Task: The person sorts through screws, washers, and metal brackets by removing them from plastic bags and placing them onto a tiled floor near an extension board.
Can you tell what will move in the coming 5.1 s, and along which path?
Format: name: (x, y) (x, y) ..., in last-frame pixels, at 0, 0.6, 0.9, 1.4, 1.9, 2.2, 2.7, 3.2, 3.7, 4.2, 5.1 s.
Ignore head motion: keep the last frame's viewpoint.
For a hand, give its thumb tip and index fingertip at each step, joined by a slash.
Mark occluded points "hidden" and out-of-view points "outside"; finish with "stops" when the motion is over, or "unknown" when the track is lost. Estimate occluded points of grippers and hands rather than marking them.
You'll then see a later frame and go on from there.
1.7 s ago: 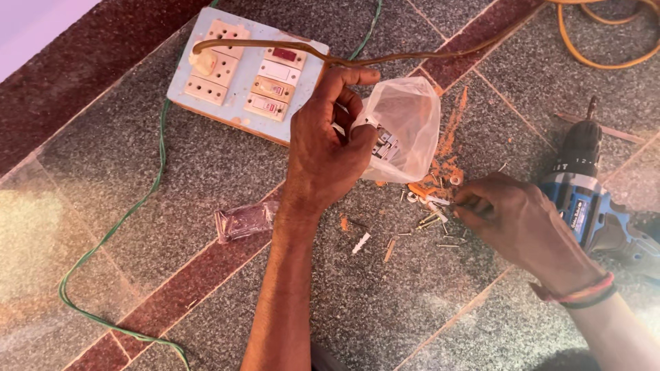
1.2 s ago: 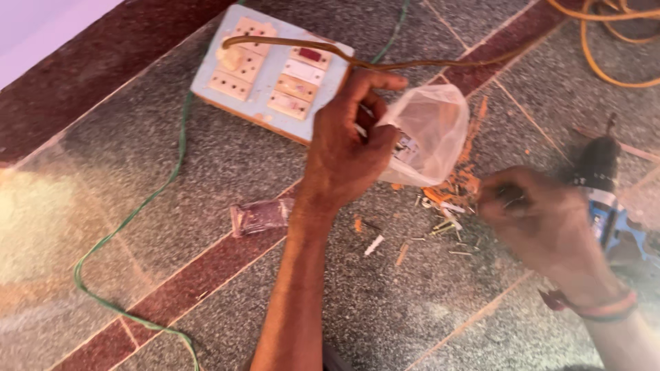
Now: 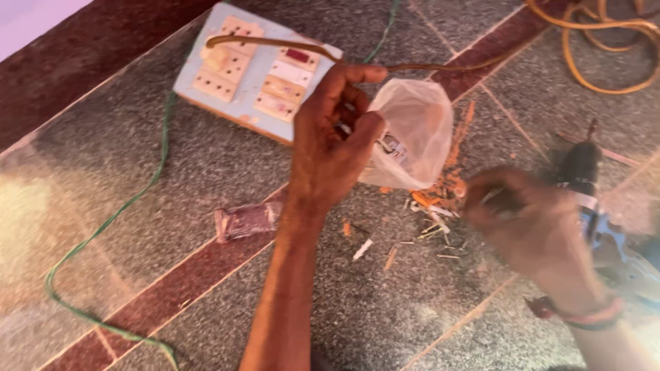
clear plastic bag of hardware: (409, 134) (409, 129) (415, 129) (415, 132) (408, 138) (403, 119) (401, 90) (394, 135) (437, 168) (440, 174) (440, 178)
small silver screw: hidden (507, 178) (503, 178) hidden hidden hidden hidden (506, 224) (504, 200) hidden hidden
left hand: (374, 118)/(380, 75) (374, 118)/(381, 75) (382, 121)/(388, 78) (385, 118)/(389, 78) (327, 134)/(345, 127) (366, 179)/(371, 171) (327, 174)/(337, 178) (337, 149)/(340, 144) (377, 177)/(379, 168) (381, 163)/(380, 155) (413, 187)/(390, 143)
right hand: (469, 192)/(462, 181) (503, 191)/(509, 166) (507, 187)/(504, 170) (498, 191)/(500, 179) (504, 187)/(514, 173) (512, 181)/(514, 174) (524, 171)/(527, 152) (508, 237)/(513, 215) (529, 214)/(557, 176) (501, 233)/(496, 218) (477, 238)/(476, 229)

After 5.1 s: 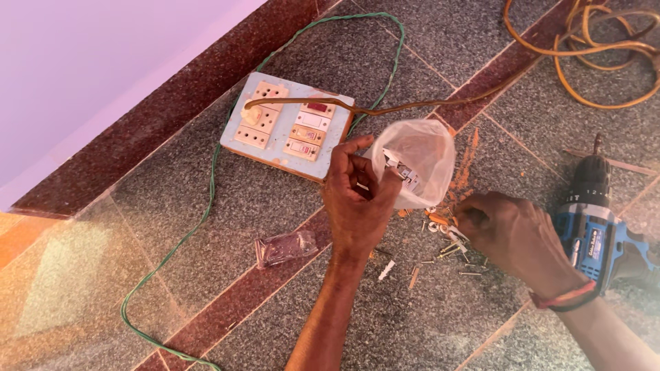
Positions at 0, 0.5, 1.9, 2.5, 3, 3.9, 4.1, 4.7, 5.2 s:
orange plastic piece: (438, 220) (438, 220) (438, 220) (438, 220) (438, 220) (455, 202) (459, 197) (485, 88) (475, 65)
left hand: (392, 173)/(371, 140) (377, 178)/(372, 139) (383, 182)/(385, 143) (382, 181)/(384, 144) (382, 181)/(382, 143) (384, 178)/(384, 142) (383, 178)/(381, 141) stops
right hand: (461, 220)/(461, 213) (459, 230)/(468, 224) (454, 212)/(450, 200) (476, 182)/(470, 169) (455, 166)/(459, 155) (442, 210)/(442, 206) (468, 198)/(462, 189) (491, 188)/(487, 176) (480, 212)/(480, 203)

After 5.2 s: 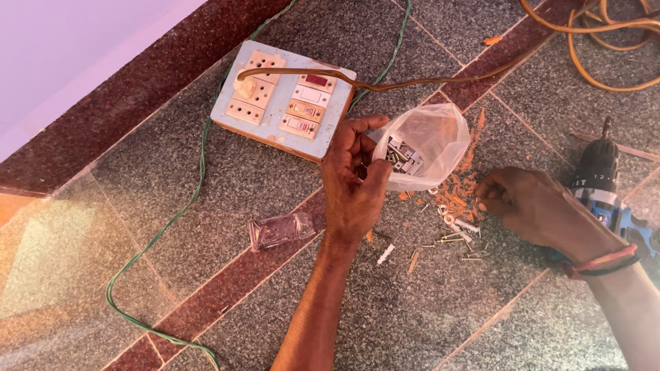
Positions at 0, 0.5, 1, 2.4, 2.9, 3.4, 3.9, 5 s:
right hand: (483, 202)/(484, 192) (505, 168)/(499, 163) (472, 183)/(468, 171) (459, 181)/(455, 174) (436, 198)/(455, 195) (447, 178)/(447, 158) (450, 182)/(451, 168) (462, 163)/(459, 152)

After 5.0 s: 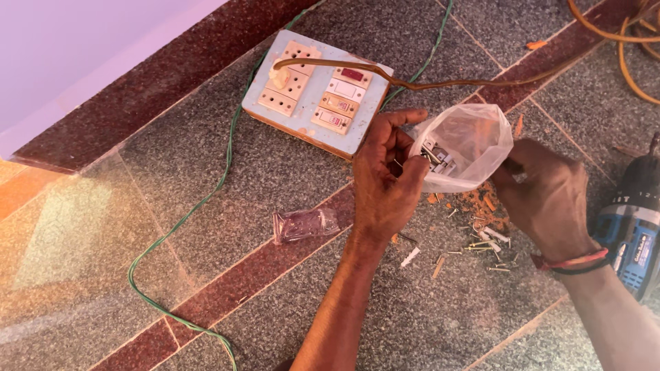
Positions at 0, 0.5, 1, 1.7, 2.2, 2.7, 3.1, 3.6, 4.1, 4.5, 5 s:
left hand: (419, 159)/(419, 115) (420, 158)/(422, 114) (424, 158)/(423, 115) (426, 165)/(431, 122) (429, 168)/(435, 123) (429, 169)/(437, 124) (426, 168)/(432, 124) (427, 166)/(433, 123) (426, 165)/(431, 122) (426, 167)/(432, 123) (409, 142)/(415, 125)
right hand: (494, 168)/(491, 157) (538, 134)/(545, 132) (483, 191)/(478, 180) (466, 197)/(480, 183) (504, 185)/(493, 186) (546, 167)/(523, 162) (502, 183)/(490, 177) (459, 230)/(453, 217) (468, 228)/(463, 216) (503, 176)/(513, 154) (502, 258)/(501, 237)

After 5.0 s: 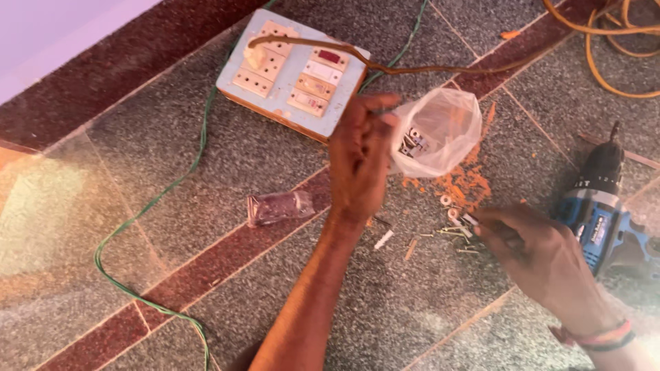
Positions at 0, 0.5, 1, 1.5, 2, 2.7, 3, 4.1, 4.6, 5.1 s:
clear plastic bag of hardware: (436, 133) (426, 130) (442, 123) (425, 125) stops
long brass-coloured screw: hidden hidden (492, 201) (518, 187) (500, 200) (500, 198) (504, 199) stops
small metal washer: (414, 134) (417, 131) (440, 126) hidden hidden hidden hidden hidden hidden hidden
left hand: (389, 117)/(396, 100) (368, 114)/(384, 110) (386, 118)/(397, 115) (521, 205)/(518, 185) (499, 207)/(500, 201) (495, 205)/(499, 198) (494, 205)/(495, 200) (481, 197)/(488, 178) (483, 195)/(486, 180) (484, 195)/(484, 186)
right hand: (479, 235)/(478, 215) (490, 216)/(481, 208) (506, 209)/(514, 197) (516, 197)/(506, 199) (522, 200)/(508, 193) (521, 210)/(511, 190) (517, 214)/(512, 195) (521, 213)/(524, 200) (523, 211)/(534, 194) (523, 207)/(556, 209)

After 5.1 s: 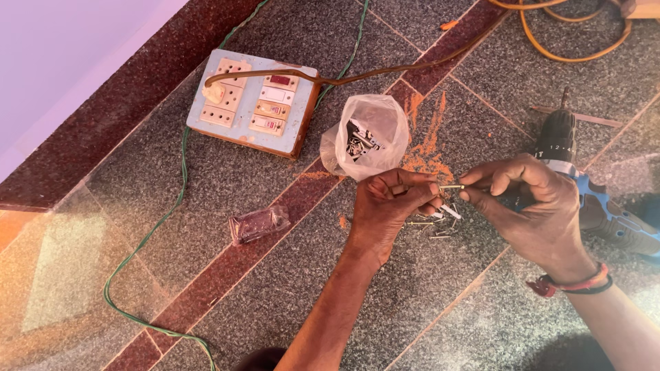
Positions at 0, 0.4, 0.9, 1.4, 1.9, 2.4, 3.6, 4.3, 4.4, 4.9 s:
clear plastic bag of hardware: (367, 136) (367, 136) (367, 136) (367, 136) (367, 136) (367, 136) (367, 136) (367, 136) (367, 136) (354, 148)
left hand: (433, 189)/(433, 180) (434, 190)/(433, 182) (436, 190)/(433, 182) (435, 195)/(432, 185) (437, 197)/(434, 184) (436, 195)/(432, 183) (437, 194)/(433, 181) (427, 203)/(415, 213) (376, 187)/(378, 194) (309, 145)/(317, 153)
right hand: (470, 194)/(495, 191) (484, 177)/(496, 166) (470, 194)/(472, 175) (469, 199)/(457, 188) (462, 200)/(457, 193) (465, 203)/(459, 192) (459, 201)/(451, 190) (456, 199)/(451, 189) (455, 202)/(449, 193) (357, 145)/(349, 122)

